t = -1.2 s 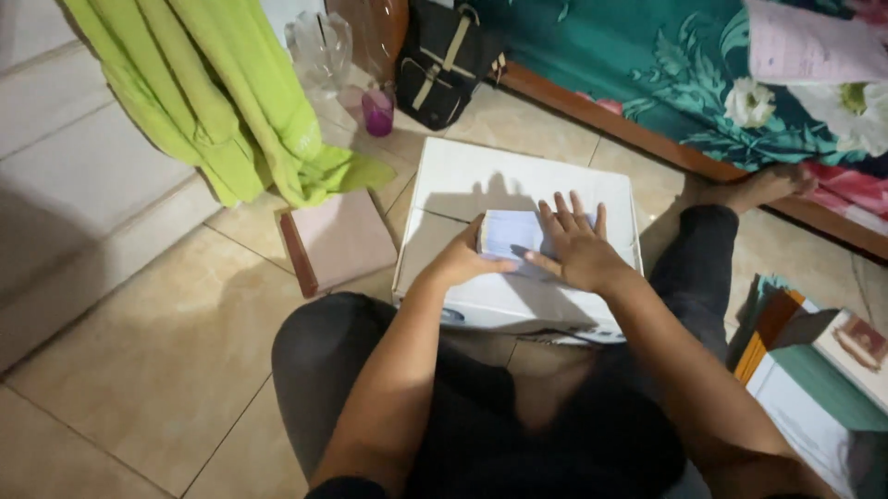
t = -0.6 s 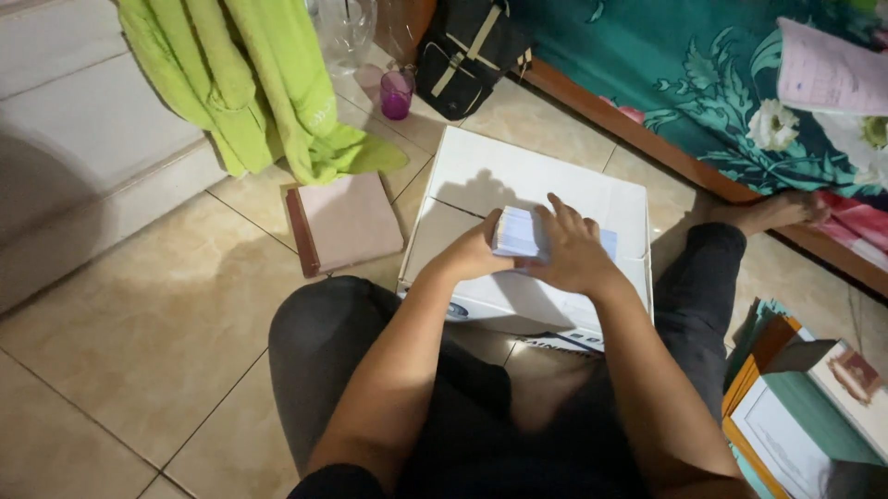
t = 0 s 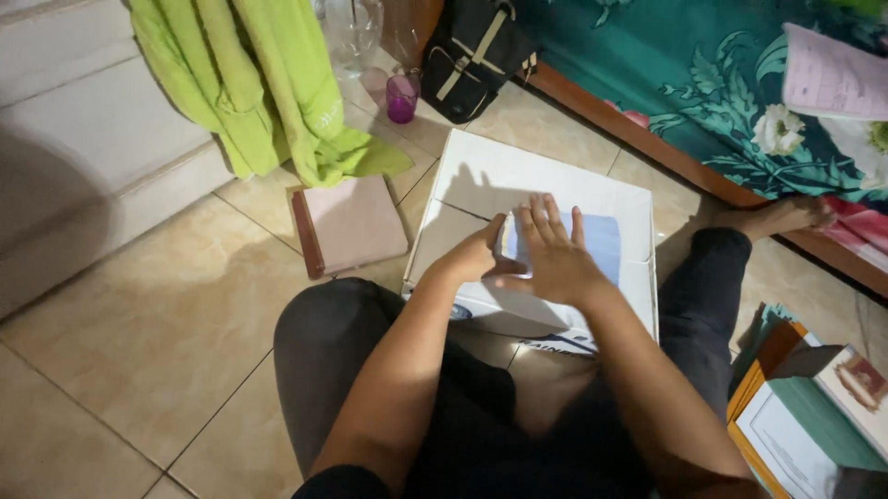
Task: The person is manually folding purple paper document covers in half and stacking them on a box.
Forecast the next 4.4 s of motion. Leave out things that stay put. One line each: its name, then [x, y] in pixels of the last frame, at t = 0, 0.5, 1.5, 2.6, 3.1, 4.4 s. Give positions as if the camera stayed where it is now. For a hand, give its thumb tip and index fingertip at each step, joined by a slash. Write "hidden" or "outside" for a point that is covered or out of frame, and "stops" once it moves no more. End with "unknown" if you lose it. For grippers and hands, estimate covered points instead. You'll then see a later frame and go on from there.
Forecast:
left hand: [529, 267]/[512, 229] [531, 267]/[511, 235] [539, 266]/[511, 220] [547, 279]/[532, 242] [557, 269]/[538, 240] [513, 252]/[502, 195]
right hand: [493, 279]/[522, 208] [592, 284]/[607, 236] [582, 283]/[612, 224] [626, 221]/[658, 153] [581, 258]/[623, 176] [576, 277]/[598, 243]

